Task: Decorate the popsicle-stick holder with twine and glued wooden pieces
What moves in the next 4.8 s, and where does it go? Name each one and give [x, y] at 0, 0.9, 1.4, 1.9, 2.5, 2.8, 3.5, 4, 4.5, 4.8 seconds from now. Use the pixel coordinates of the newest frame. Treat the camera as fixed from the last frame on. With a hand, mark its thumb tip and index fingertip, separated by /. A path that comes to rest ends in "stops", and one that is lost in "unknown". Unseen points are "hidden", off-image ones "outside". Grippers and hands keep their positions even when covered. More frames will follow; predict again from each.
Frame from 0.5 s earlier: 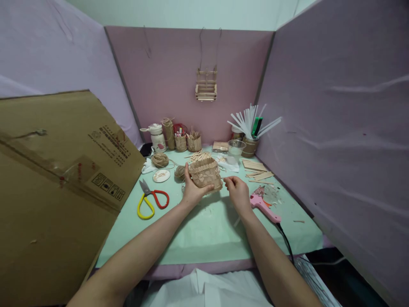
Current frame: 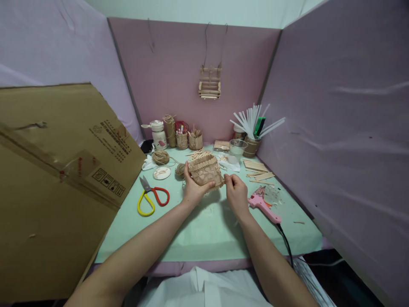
length of jute twine: [223, 177] [219, 178] [219, 183] [220, 180] [225, 179] [224, 177] [194, 188] [203, 189] stops
left hand: [215, 182]/[186, 160] [216, 181]/[186, 161] [214, 181]/[187, 162] [214, 181]/[189, 163] [215, 182]/[193, 164] [215, 187]/[194, 159] [197, 189]/[193, 181] [202, 190]/[201, 192] [204, 189]/[203, 193] [204, 190]/[205, 193]
right hand: [226, 174]/[228, 186] [217, 176]/[225, 187] [216, 182]/[227, 188] [222, 189]/[217, 181] [228, 186]/[225, 179] [224, 178]/[222, 172] [222, 188]/[224, 180] [221, 188]/[224, 185] [222, 189]/[222, 188] [222, 190]/[222, 188]

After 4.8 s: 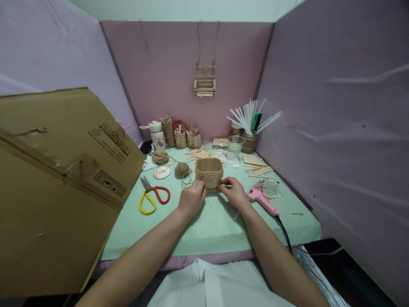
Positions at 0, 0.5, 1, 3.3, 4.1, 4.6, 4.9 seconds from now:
scissors with red and yellow handles: [153, 194] [153, 194] [153, 194] [216, 185] [258, 208] [249, 216] [247, 213]
length of jute twine: [204, 186] [206, 186] [205, 187] [210, 191] [216, 186] stops
left hand: [203, 187]/[204, 190] [206, 188]/[206, 190] [206, 189]/[206, 192] [214, 193]/[215, 188] [218, 182]/[216, 187] stops
right hand: [221, 186]/[221, 184] [246, 186]/[247, 184] [222, 172]/[220, 169] [209, 196]/[208, 186] [252, 218]/[255, 213] [243, 214]/[249, 224] [240, 209]/[249, 220]

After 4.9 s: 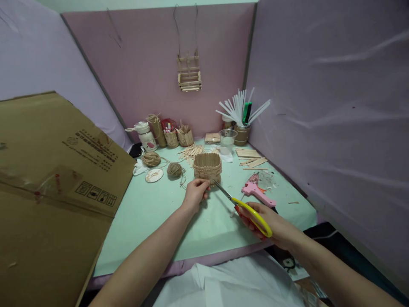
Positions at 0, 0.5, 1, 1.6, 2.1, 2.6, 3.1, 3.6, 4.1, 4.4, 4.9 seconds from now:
popsicle-stick holder decorated with twine: [208, 169] [208, 169] [208, 169] [208, 169] [208, 169] [208, 169] [208, 169] [208, 168] [192, 174] [194, 175] [197, 178]
scissors with red and yellow handles: [243, 209] [242, 207] [241, 207] [242, 210] [242, 211] [241, 210] [251, 176] [226, 173] [216, 174] [215, 179] [215, 179]
length of jute twine: [211, 182] [211, 182] [212, 182] [212, 184] [212, 184] [213, 187] [223, 183] hidden hidden hidden [209, 178]
left hand: [212, 180]/[210, 184] [213, 180]/[211, 184] [213, 181]/[212, 184] [213, 182]/[211, 185] [213, 184]/[212, 186] [216, 188]/[215, 190] [183, 185]/[180, 169] [210, 181]/[200, 157] [194, 176]/[193, 165] [194, 178]/[196, 168] [201, 182]/[194, 170]
right hand: [235, 207]/[245, 216] [234, 204]/[242, 213] [232, 206]/[243, 214] [233, 211]/[244, 216] [232, 212]/[246, 216] [229, 210]/[244, 214] [247, 177]/[252, 174] [229, 172]/[230, 168] [221, 170]/[218, 168] [218, 180]/[214, 174] [212, 180]/[211, 183]

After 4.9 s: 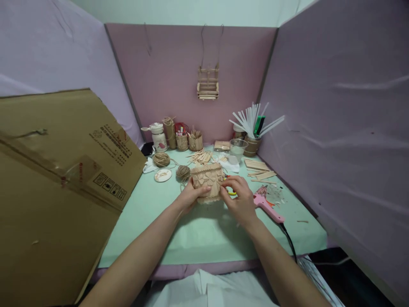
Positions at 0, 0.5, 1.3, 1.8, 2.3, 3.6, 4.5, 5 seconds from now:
left hand: [212, 187]/[205, 174] [213, 186]/[203, 175] [214, 188]/[203, 175] [216, 186]/[203, 174] [220, 180]/[195, 169] [214, 179]/[194, 169] stops
right hand: [224, 186]/[222, 189] [223, 187]/[220, 188] [222, 187]/[220, 188] [222, 186]/[223, 187] [222, 184]/[223, 186] [224, 188]/[226, 183] [223, 194]/[220, 181] [222, 199]/[219, 186]

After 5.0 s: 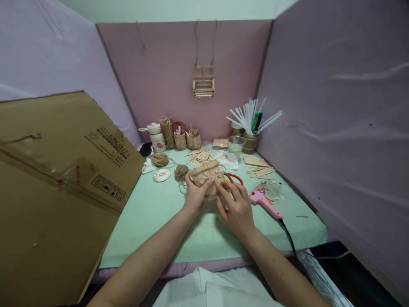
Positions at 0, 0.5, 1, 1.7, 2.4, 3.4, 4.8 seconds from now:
popsicle-stick holder decorated with twine: [207, 178] [209, 179] [213, 180] [215, 181] [216, 181] [211, 178] [212, 180]
pink hot glue gun: [265, 202] [265, 202] [265, 202] [265, 202] [265, 202] [277, 186] [249, 197]
length of jute twine: [217, 184] [218, 185] [220, 186] [223, 189] [224, 189] hidden hidden
left hand: [213, 177]/[194, 169] [214, 178]/[195, 169] [216, 183]/[201, 170] [220, 187]/[209, 174] [222, 191]/[210, 175] [217, 186]/[204, 171] [219, 190]/[200, 169]
right hand: [220, 197]/[216, 184] [219, 199]/[217, 186] [221, 200]/[219, 185] [221, 199]/[222, 189] [222, 202]/[222, 189] [276, 189]/[269, 187] [251, 202]/[239, 203]

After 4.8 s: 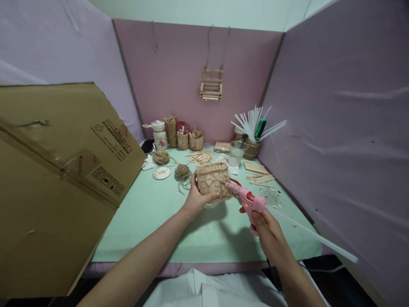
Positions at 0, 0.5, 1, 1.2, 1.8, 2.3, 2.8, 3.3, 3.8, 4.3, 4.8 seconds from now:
pink hot glue gun: [250, 202] [250, 202] [250, 203] [249, 203] [267, 203] [276, 213] stops
length of jute twine: hidden hidden hidden hidden hidden [227, 193] [248, 190] [236, 188] [235, 182] [230, 184] [230, 187]
left hand: [220, 193]/[201, 170] [220, 193]/[201, 170] [220, 193]/[199, 171] [220, 193]/[197, 170] [215, 186]/[200, 171] [220, 193]/[204, 173] [219, 192]/[204, 174] [217, 188]/[205, 172] [221, 193]/[205, 174] stops
right hand: [251, 207]/[238, 207] [250, 208]/[239, 208] [251, 209]/[240, 208] [251, 209]/[240, 208] [265, 206]/[270, 206] [233, 194]/[228, 193] [256, 190]/[257, 190] [241, 192]/[238, 191] [239, 184]/[236, 185] [233, 188]/[226, 187] [233, 190]/[226, 188]

